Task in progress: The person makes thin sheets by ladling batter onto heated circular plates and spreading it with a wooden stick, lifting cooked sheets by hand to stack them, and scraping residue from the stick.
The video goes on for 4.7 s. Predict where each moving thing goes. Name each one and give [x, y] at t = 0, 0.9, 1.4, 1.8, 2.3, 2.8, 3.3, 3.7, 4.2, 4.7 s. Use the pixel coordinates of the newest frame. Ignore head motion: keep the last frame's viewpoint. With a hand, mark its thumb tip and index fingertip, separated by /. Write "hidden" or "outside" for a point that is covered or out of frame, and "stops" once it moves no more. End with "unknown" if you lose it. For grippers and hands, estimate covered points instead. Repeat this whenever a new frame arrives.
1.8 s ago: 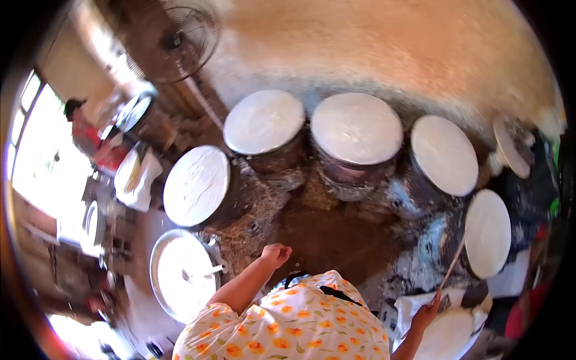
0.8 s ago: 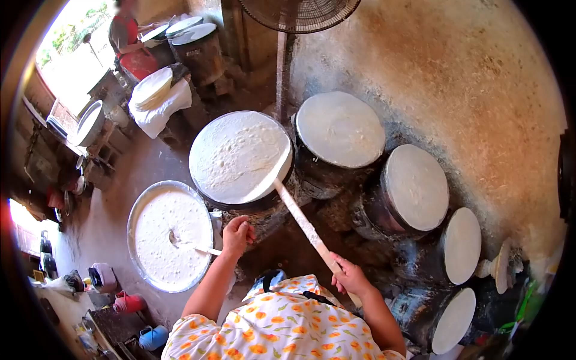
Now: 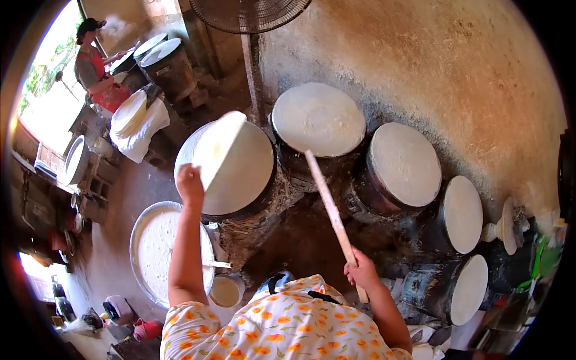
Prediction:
batter-crusted wooden stick: [336, 223] [415, 273] outside outside [416, 319] [284, 317] [235, 307] [240, 318] stops
flat yellowish wooden stick: hidden hidden hidden hidden hidden hidden hidden hidden [219, 307] [238, 316]
thin round cooked sheet: [217, 148] [372, 224] outside outside stops
left hand: [197, 169]/[196, 170] [348, 233]/[347, 236] [456, 350]/[451, 350] [403, 348]/[401, 349] [348, 320]/[348, 320] [237, 340]/[239, 340] outside outside outside outside
right hand: [349, 269]/[347, 245] [392, 311]/[413, 293] outside outside outside/[397, 354] [320, 337]/[306, 332] [234, 313]/[232, 307] [209, 295]/[211, 295] [212, 300]/[213, 301] [251, 328]/[243, 316]

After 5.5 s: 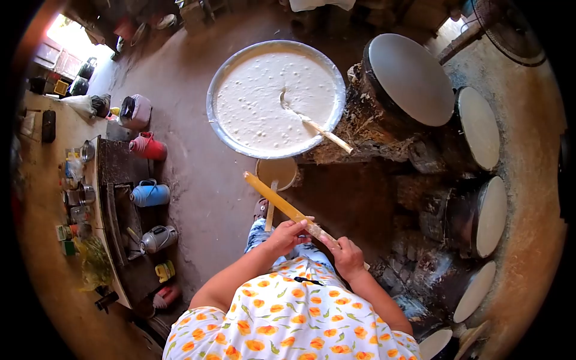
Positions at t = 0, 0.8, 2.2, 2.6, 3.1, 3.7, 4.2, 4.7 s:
flat yellowish wooden stick: [297, 216] [321, 201] [417, 204] [431, 255] [436, 295] [458, 270] [451, 259] [447, 260]
metal scraper: [363, 348] [363, 348] [363, 348] [363, 348] [364, 347] [420, 327] [456, 282] [449, 285]
left hand: [305, 222]/[312, 220] [332, 217]/[330, 220] [422, 205]/[422, 203] [436, 253]/[436, 250] [440, 295]/[439, 293] [463, 279]/[461, 273] [457, 271]/[457, 266] [452, 270]/[453, 267]
right hand: [336, 248]/[324, 238] [348, 267]/[338, 249] [403, 276]/[415, 268] [363, 335]/[367, 334] [359, 341]/[359, 341] [414, 333]/[429, 330] [441, 291]/[447, 284] [436, 295]/[442, 287]

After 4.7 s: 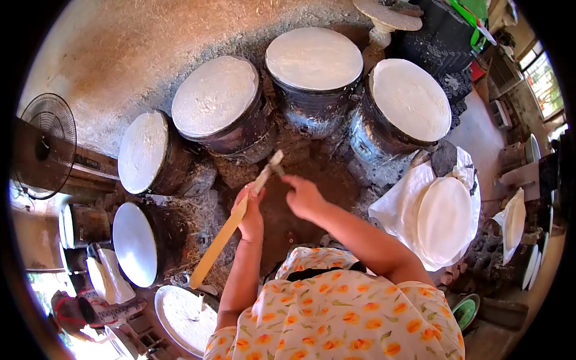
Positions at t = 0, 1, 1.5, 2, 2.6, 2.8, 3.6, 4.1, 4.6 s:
flat yellowish wooden stick: [237, 216] [230, 220] [212, 213] [190, 209] [205, 208] [210, 209] [286, 279] [265, 306] [265, 306]
metal scraper: [278, 170] [267, 186] [287, 174] [278, 219] [276, 236] [280, 236] [307, 207] [316, 237] [333, 250]
left hand: [251, 192]/[250, 184] [250, 197]/[251, 191] [209, 202]/[214, 197] [180, 197]/[190, 208] [201, 192]/[207, 203] [201, 194]/[206, 207] [268, 275]/[270, 275] [264, 321]/[267, 312] [268, 293]/[271, 288]
right hand: [292, 194]/[284, 179] [287, 202]/[279, 185] [315, 201]/[298, 184] [310, 231]/[291, 224] [304, 242]/[287, 235] [310, 243]/[296, 238] [323, 219]/[308, 206] [327, 251]/[313, 239] [338, 265]/[329, 253]

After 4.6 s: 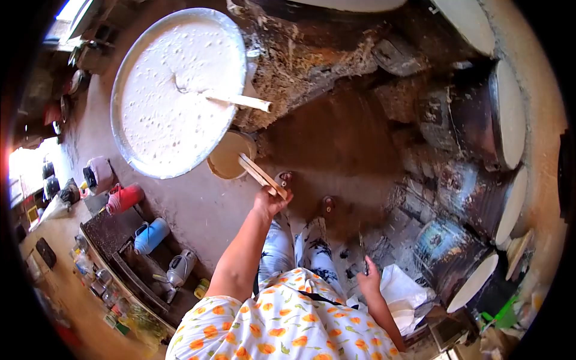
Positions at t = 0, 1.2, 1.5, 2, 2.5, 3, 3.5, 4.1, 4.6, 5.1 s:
batter-crusted wooden stick: [265, 176] [293, 239] [381, 248] [380, 173] [331, 117] [337, 97] [317, 85] [313, 95] [309, 83] [275, 26]
wooden-handled ladle: [225, 97] [225, 97] [225, 97] [225, 97] [188, 108] [133, 114] [141, 173] [155, 154] [121, 90] hidden
left hand: [274, 187]/[282, 186] [289, 278]/[301, 271] [366, 290]/[372, 281] [259, 128]/[270, 136] [193, 107]/[193, 108] [144, 120]/[145, 121] [147, 198]/[149, 199] [158, 179]/[162, 176] [124, 104]/[129, 96] unknown
right hand: [359, 273]/[366, 257] [414, 249]/[414, 237] [372, 234]/[354, 235] [399, 228]/[393, 207] [395, 198]/[389, 169] [402, 180]/[395, 149] [394, 161]/[383, 127] [391, 168]/[380, 133] [388, 161]/[387, 144] [368, 120]/[353, 99]

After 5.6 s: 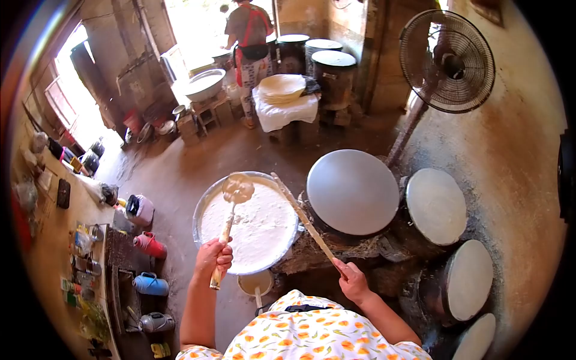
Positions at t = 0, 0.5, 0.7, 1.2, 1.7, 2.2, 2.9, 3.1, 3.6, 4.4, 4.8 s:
batter-crusted wooden stick: [308, 225] [375, 198] [391, 212] [388, 226] [388, 218] [391, 211] [375, 190] [351, 182] [350, 186] [349, 197] [351, 201]
wooden-handled ladle: [228, 227] [361, 185] [379, 191] [368, 172] [361, 145] [338, 167] [322, 160] [314, 145] [307, 162] [301, 170] [297, 177]
left hand: [224, 243]/[229, 241] [350, 206]/[350, 211] [367, 209]/[365, 213] [343, 189]/[349, 176] [344, 169]/[347, 158] [325, 189]/[330, 184] [307, 178]/[315, 178] [302, 172]/[312, 169] [296, 189]/[302, 189] [295, 197]/[298, 192] [291, 203]/[294, 201]
right hand: [343, 277]/[335, 260] [389, 260]/[390, 241] [393, 269]/[396, 249] [381, 284]/[387, 265] [380, 268]/[386, 250] [378, 254]/[386, 238] [371, 228]/[373, 212] [358, 226]/[355, 211] [367, 226]/[362, 210] [383, 228]/[374, 214] [393, 229]/[380, 218]

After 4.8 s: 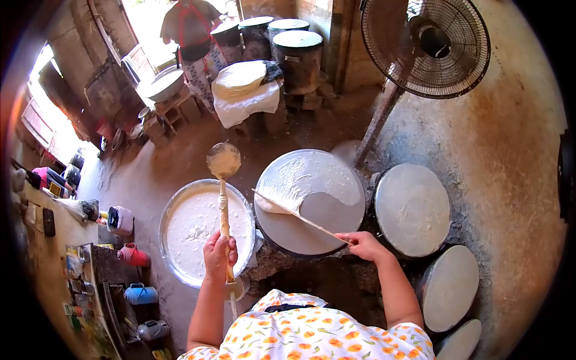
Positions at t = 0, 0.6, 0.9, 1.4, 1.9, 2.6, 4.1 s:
batter-crusted wooden stick: [301, 218] [300, 210] [325, 202] [316, 243] [314, 261] [336, 250] [360, 218]
wooden-handled ladle: [223, 207] [226, 221] [226, 225] [231, 228] [209, 231] [212, 231] [228, 227]
left hand: [224, 234]/[229, 230] [227, 246]/[231, 238] [229, 251]/[232, 246] [229, 255]/[235, 248] [204, 255]/[212, 251] [206, 255]/[212, 257] [220, 258]/[227, 254]
right hand: [353, 249]/[338, 236] [349, 238]/[336, 224] [359, 238]/[349, 223] [360, 274]/[349, 261] [331, 301]/[321, 289] [331, 301]/[332, 287] [357, 268]/[358, 249]

